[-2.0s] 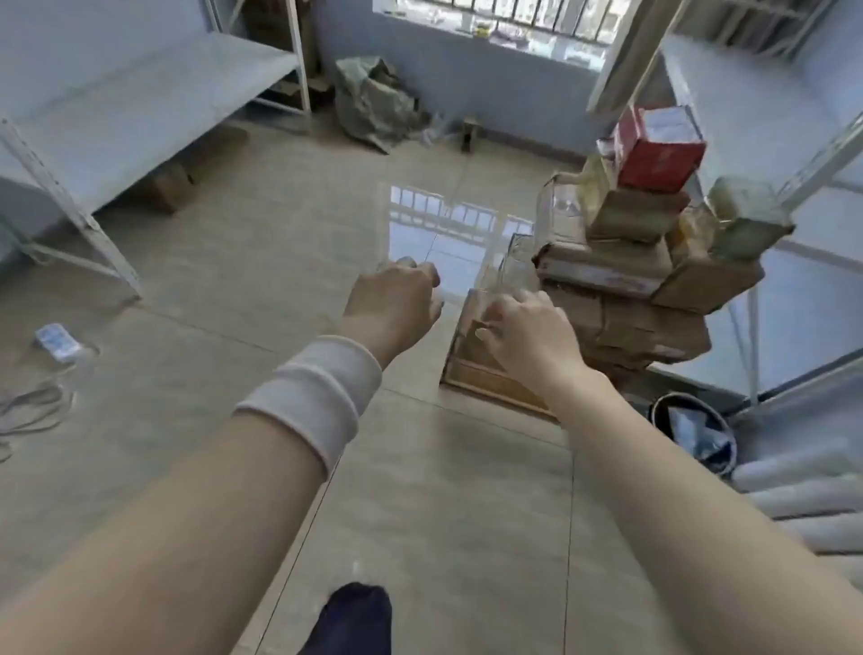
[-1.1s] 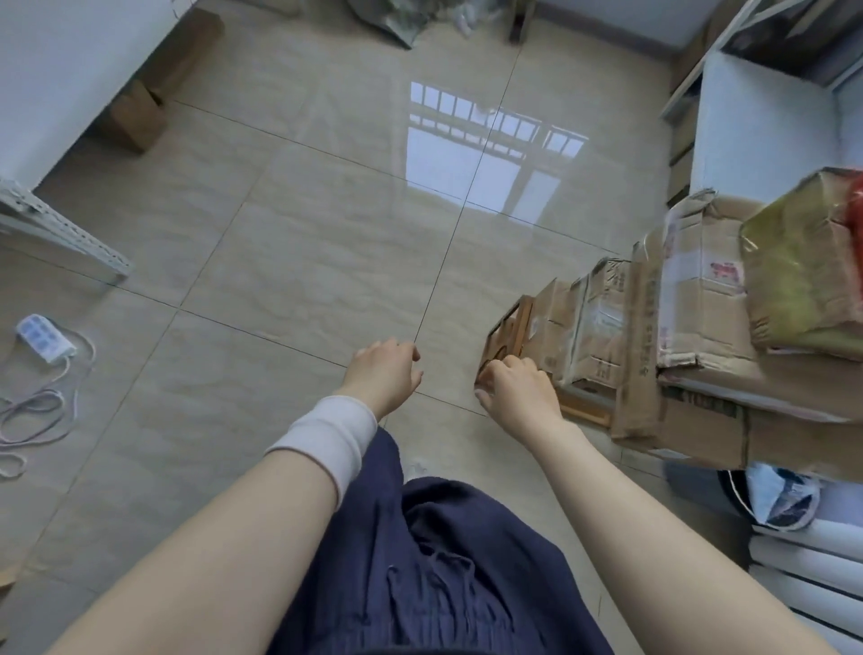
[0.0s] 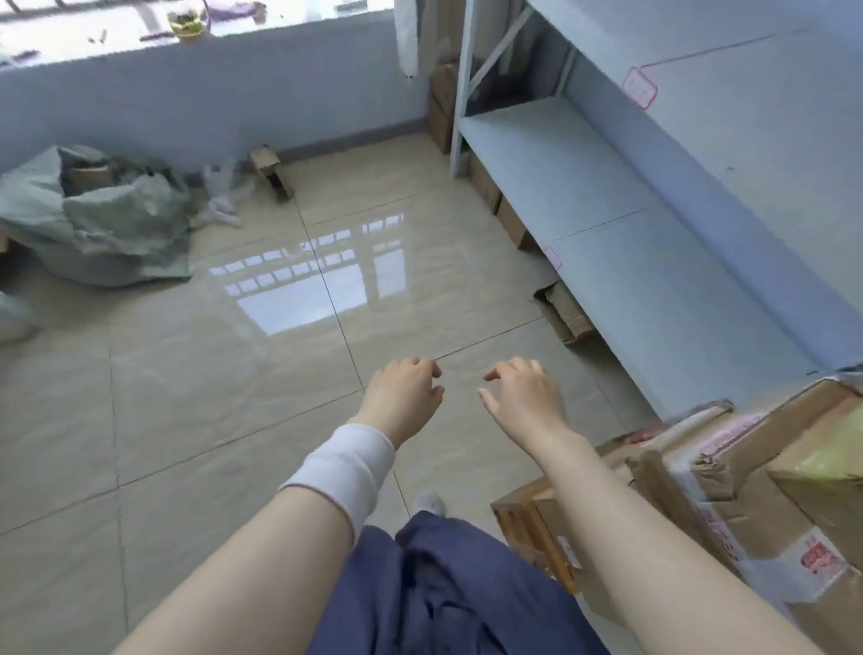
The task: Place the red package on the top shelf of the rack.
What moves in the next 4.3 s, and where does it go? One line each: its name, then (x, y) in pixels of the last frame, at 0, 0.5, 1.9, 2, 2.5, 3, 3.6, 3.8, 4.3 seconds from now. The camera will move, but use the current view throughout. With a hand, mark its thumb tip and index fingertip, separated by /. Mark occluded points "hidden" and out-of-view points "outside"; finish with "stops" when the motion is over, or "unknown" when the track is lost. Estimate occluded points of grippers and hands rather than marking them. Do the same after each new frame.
left hand: (439, 379)/(435, 366) (566, 244)/(569, 239) outside outside outside outside outside outside unknown
right hand: (481, 382)/(486, 369) (612, 278)/(624, 274) outside outside outside outside outside outside unknown

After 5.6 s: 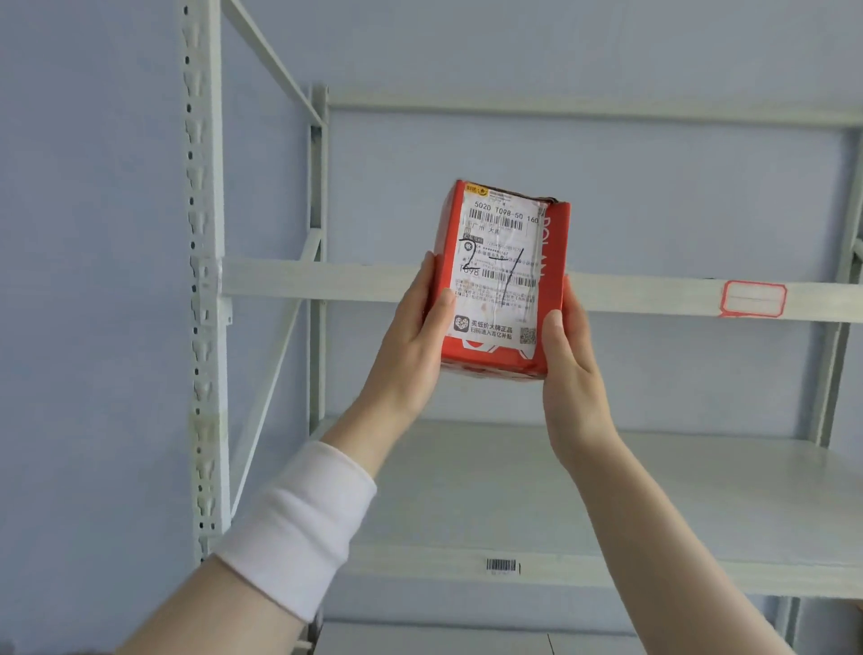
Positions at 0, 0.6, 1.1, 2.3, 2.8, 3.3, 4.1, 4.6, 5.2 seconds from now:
red package with white label: (500, 278) (410, 177) (370, 196) (371, 228) stops
left hand: (450, 288)/(439, 246) (384, 192)/(378, 159) (347, 220)/(352, 191) (351, 248)/(358, 240) (363, 253)/(370, 244) (364, 251)/(358, 239) (338, 235)/(330, 214) (297, 285)/(297, 249) outside
right hand: (548, 312)/(554, 272) (433, 197)/(441, 163) (381, 229)/(388, 202) (383, 249)/(391, 245) (393, 253)/(399, 249) (388, 252)/(415, 242) (358, 240)/(378, 228) (346, 290)/(357, 256) outside

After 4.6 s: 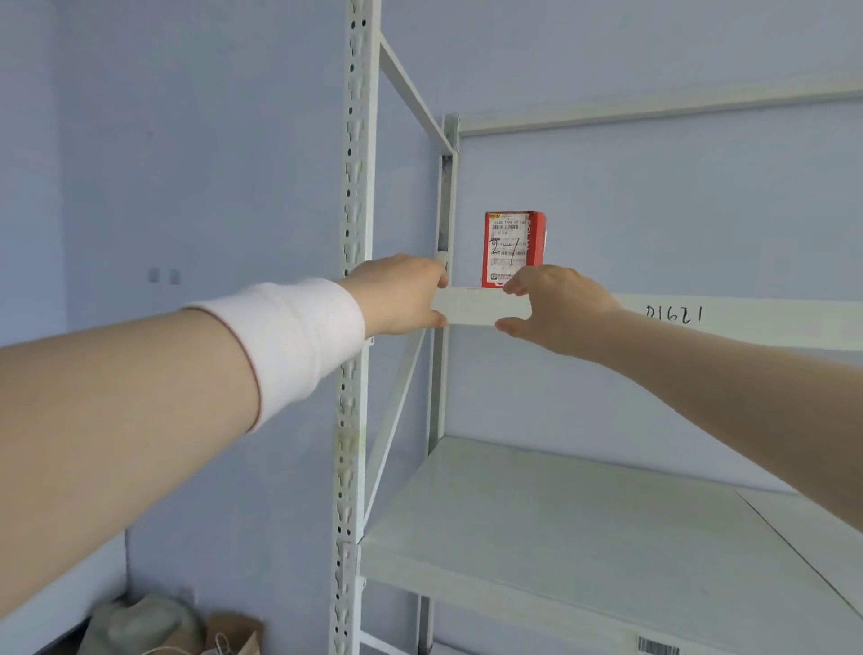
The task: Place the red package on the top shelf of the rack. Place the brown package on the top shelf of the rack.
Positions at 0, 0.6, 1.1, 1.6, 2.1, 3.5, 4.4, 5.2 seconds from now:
left hand: (447, 312)/(446, 275) outside unknown
right hand: (495, 317)/(504, 281) outside unknown

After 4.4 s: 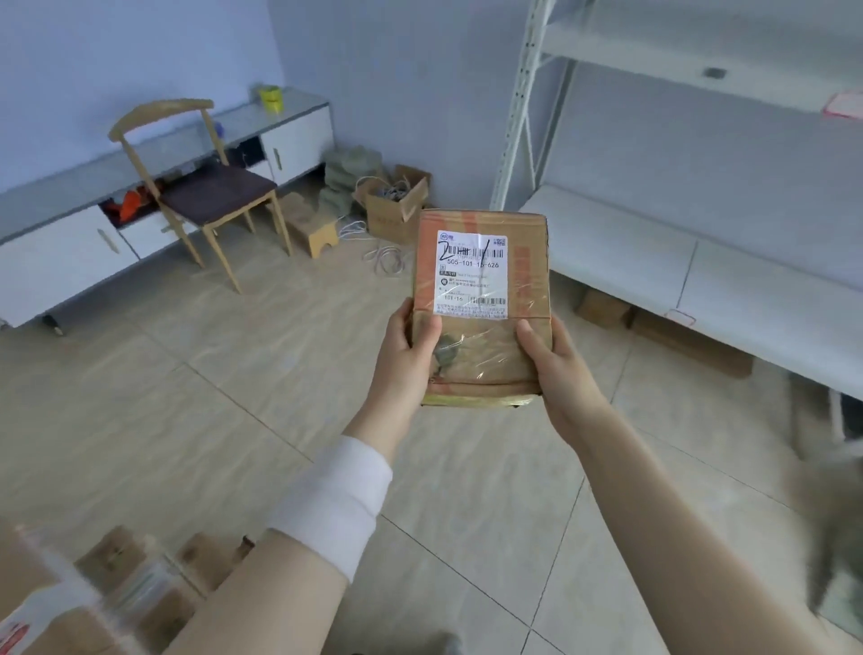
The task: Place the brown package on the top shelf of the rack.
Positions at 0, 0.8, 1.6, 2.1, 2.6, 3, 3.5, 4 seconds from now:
brown taped package marked 2-1: (481, 307) (723, 30) outside outside outside outside outside outside
left hand: (436, 312)/(434, 296) (673, 22)/(667, 15) outside outside outside outside outside outside
right hand: (515, 321)/(516, 297) (753, 48)/(773, 34) outside outside outside outside outside outside

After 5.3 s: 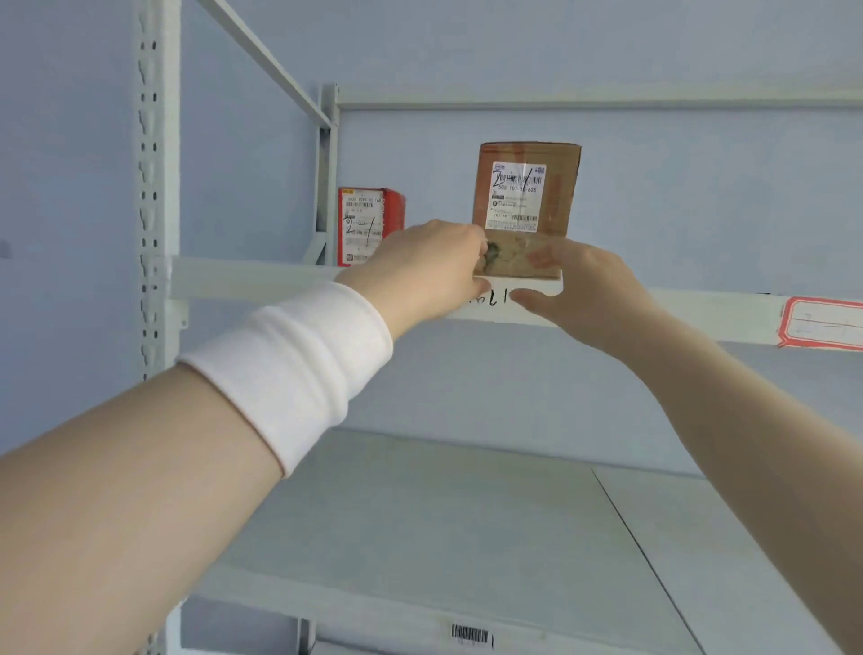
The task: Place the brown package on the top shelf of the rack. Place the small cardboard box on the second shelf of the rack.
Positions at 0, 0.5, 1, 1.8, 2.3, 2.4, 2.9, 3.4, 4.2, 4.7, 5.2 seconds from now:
left hand: (489, 273)/(481, 240) outside/(384, 592) unknown
right hand: (513, 287)/(528, 248) outside/(474, 589) unknown

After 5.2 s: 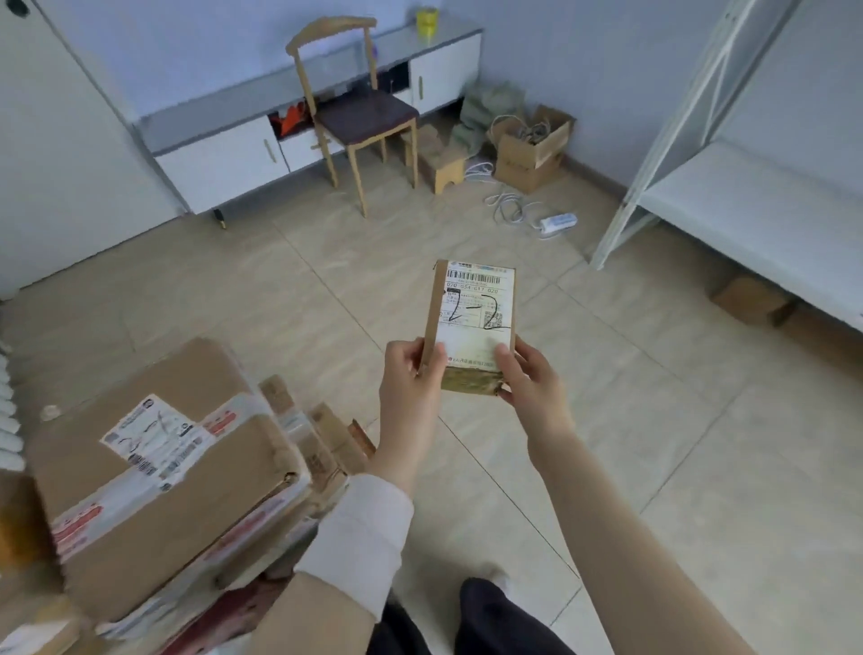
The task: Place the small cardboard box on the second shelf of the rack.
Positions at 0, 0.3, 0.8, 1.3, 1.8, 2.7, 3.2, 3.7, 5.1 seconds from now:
small cardboard box marked 2-2: (472, 325) (680, 341) (838, 255) outside outside outside outside outside outside
left hand: (444, 339)/(431, 341) (651, 348)/(649, 332) (800, 247)/(820, 243) outside outside outside outside outside outside
right hand: (494, 346)/(503, 335) (704, 367)/(704, 360) outside/(849, 291) outside outside outside outside outside outside

